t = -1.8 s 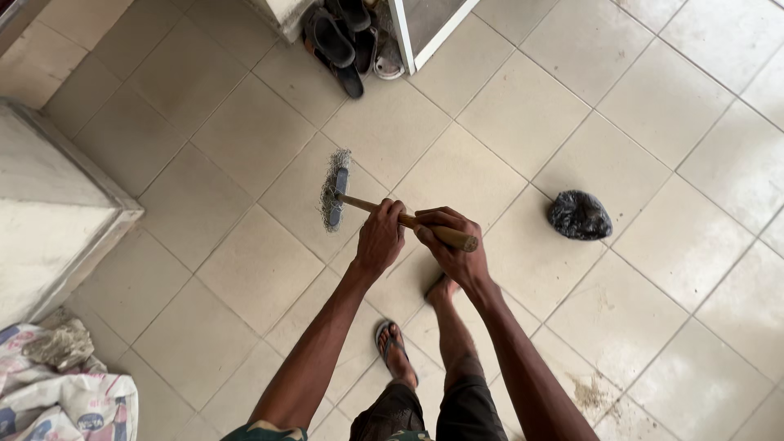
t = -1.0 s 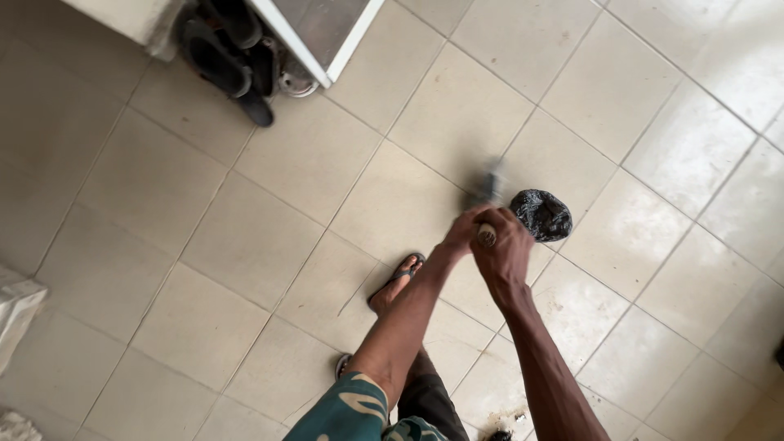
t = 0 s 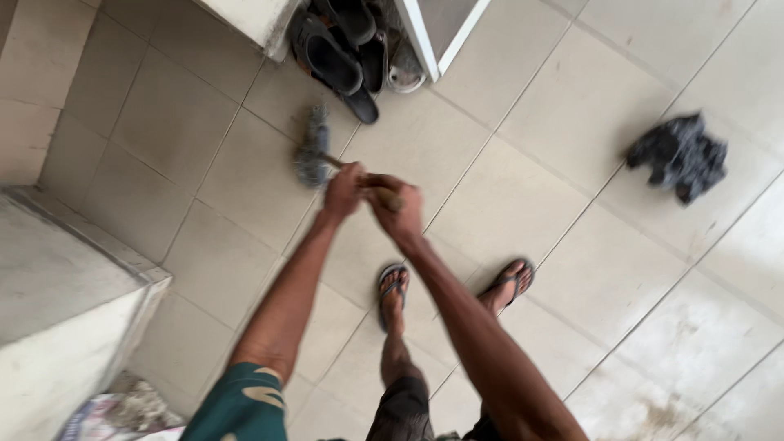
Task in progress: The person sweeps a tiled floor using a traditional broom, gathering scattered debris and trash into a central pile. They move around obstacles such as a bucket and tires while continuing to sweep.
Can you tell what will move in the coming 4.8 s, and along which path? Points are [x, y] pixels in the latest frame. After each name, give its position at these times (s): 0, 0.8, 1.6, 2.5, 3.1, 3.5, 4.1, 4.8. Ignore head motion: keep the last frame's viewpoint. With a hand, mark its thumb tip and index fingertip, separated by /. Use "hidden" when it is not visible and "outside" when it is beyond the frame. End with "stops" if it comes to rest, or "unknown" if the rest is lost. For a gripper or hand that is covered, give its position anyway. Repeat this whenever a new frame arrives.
wooden-handled broom with grey bristles: [341, 167] [582, 351] [572, 426] [482, 393] [525, 432] [553, 357] [777, 233] [757, 112]
crumpled black plastic bag: [679, 157] [653, 137] stops
left hand: [366, 176]/[360, 174] [575, 359]/[582, 350] [572, 423]/[572, 413] [496, 396]/[483, 388] [504, 415]/[493, 410] [566, 339]/[540, 328] [574, 172]/[558, 169] [707, 96]/[726, 96]
right hand: [363, 188]/[363, 178] [621, 424]/[626, 414] outside outside outside/[545, 434] [565, 375]/[573, 362] [714, 215]/[722, 223] outside/[775, 109]

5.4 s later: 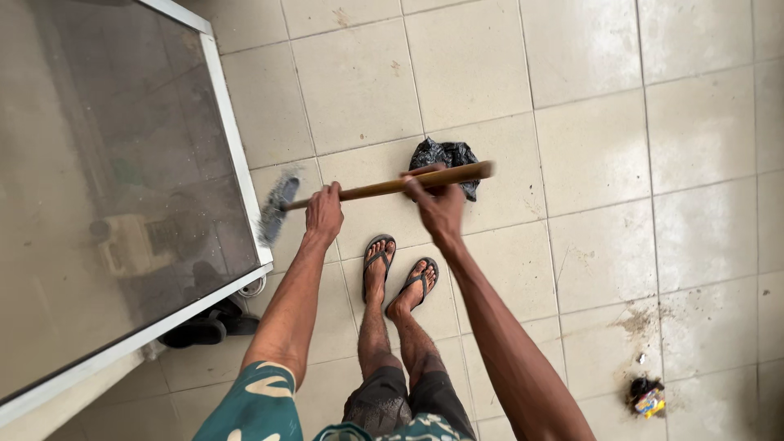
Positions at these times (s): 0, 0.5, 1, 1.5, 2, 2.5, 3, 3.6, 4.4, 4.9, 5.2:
wooden-handled broom with grey bristles: [349, 194] [446, 188] [566, 192] [340, 183] [472, 152] [351, 204] [474, 143] [363, 83] outside outside [333, 17]
crumpled black plastic bag: [443, 164] [447, 166] [582, 175] [547, 167] stops
left hand: [336, 200]/[337, 189] [472, 208]/[462, 188] [559, 210]/[575, 186] [354, 191]/[351, 186] [489, 170]/[486, 160] [369, 209]/[365, 206] [492, 157]/[486, 153] [391, 111]/[390, 108] [300, 24]/[298, 20] outside [365, 65]/[360, 55]
right hand: [408, 181]/[412, 176] [475, 204]/[482, 198] [567, 199]/[573, 199] [383, 181]/[382, 174] [487, 160]/[492, 158] [378, 191]/[378, 186] [482, 147]/[488, 150] [377, 53]/[385, 60] outside outside outside

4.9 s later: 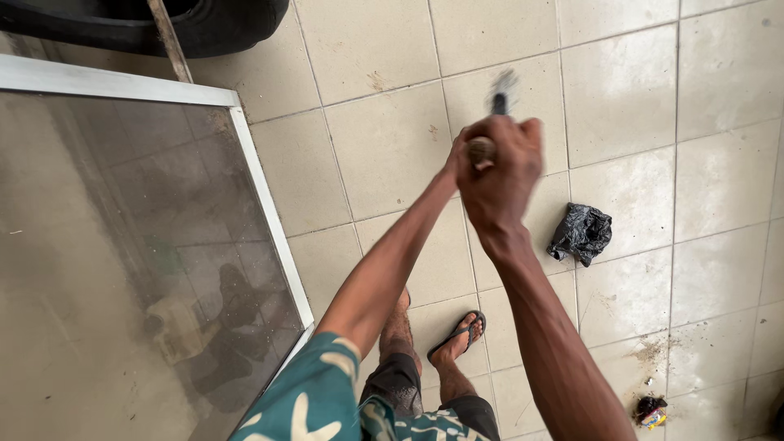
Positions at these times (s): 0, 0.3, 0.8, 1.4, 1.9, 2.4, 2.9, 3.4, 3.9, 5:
wooden-handled broom with grey bristles: [490, 132] [423, 193] [555, 218] outside outside [686, 408] outside outside outside outside
yellow and red snack wrapper: [653, 418] [653, 418] [653, 418] [653, 418] [653, 418] [653, 418] [653, 418] [653, 418] [653, 418] [668, 353]
small black plastic scrap: [646, 405] [646, 405] [646, 405] [646, 405] [646, 405] [646, 405] [646, 405] [646, 405] [646, 405] [662, 339]
small white scrap: [649, 381] [649, 381] [649, 381] [649, 381] [649, 381] [649, 381] [649, 381] [649, 381] [649, 381] outside
left hand: [497, 128]/[503, 138] [435, 197]/[430, 189] [552, 214]/[552, 205] outside outside [639, 387]/[641, 383] outside outside outside outside
right hand: [469, 139]/[471, 143] [474, 200]/[475, 197] [577, 261]/[583, 259] outside outside outside outside outside outside outside

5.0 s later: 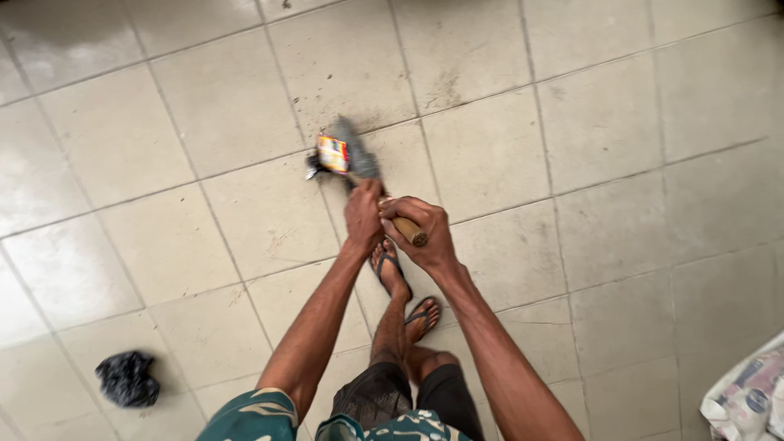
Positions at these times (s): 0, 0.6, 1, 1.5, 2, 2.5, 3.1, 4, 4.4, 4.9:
wooden-handled broom with grey bristles: [377, 196] [466, 178] [380, 220] [288, 253] [496, 122] [412, 115] [498, 40] [395, 46] outside outside
yellow and red snack wrapper: [333, 153] [206, 187] stops
small black plastic scrap: [316, 163] [192, 215] stops
small white scrap: [310, 174] [217, 235] [217, 235] [154, 278] [179, 267] stops
left hand: [391, 198]/[382, 192] [482, 183]/[476, 178] [391, 212]/[390, 217] [317, 235]/[309, 238] [515, 121]/[509, 116] [433, 125]/[419, 129] [523, 50]/[512, 47] [424, 51]/[417, 58] outside outside
right hand: [385, 218]/[384, 212] [483, 200]/[484, 193] [378, 243]/[379, 231] [327, 250]/[326, 242] [520, 119]/[530, 113] [449, 113]/[448, 112] outside/[555, 9] outside/[468, 9] outside outside

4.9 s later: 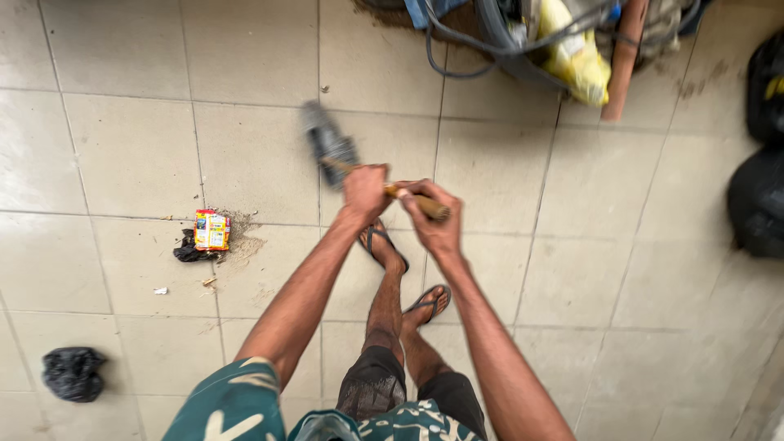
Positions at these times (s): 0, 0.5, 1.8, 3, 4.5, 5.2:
wooden-handled broom with grey bristles: [370, 180] [392, 110] outside outside [207, 90] outside
left hand: [393, 187]/[383, 180] [419, 132]/[418, 112] [350, 8]/outside outside [251, 101]/[250, 95] outside
right hand: [401, 192]/[401, 191] [444, 98]/[451, 112] outside outside [197, 50]/[199, 54] outside

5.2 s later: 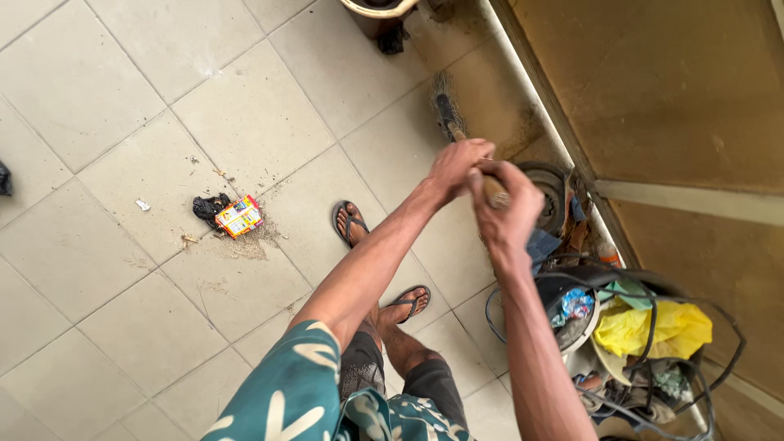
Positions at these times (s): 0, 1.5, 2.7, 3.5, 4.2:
wooden-handled broom with grey bristles: [469, 153] [365, 18] outside [393, 44] [412, 42]
brown mop bucket with cream handle: [380, 10] [380, 10] outside [475, 30] [514, 72]
left hand: [486, 165]/[480, 165] outside outside [435, 46]/[427, 41] [452, 45]/[446, 40]
right hand: [479, 170]/[483, 166] [421, 19]/[421, 17] outside [490, 41]/[495, 46] [531, 94]/[539, 96]

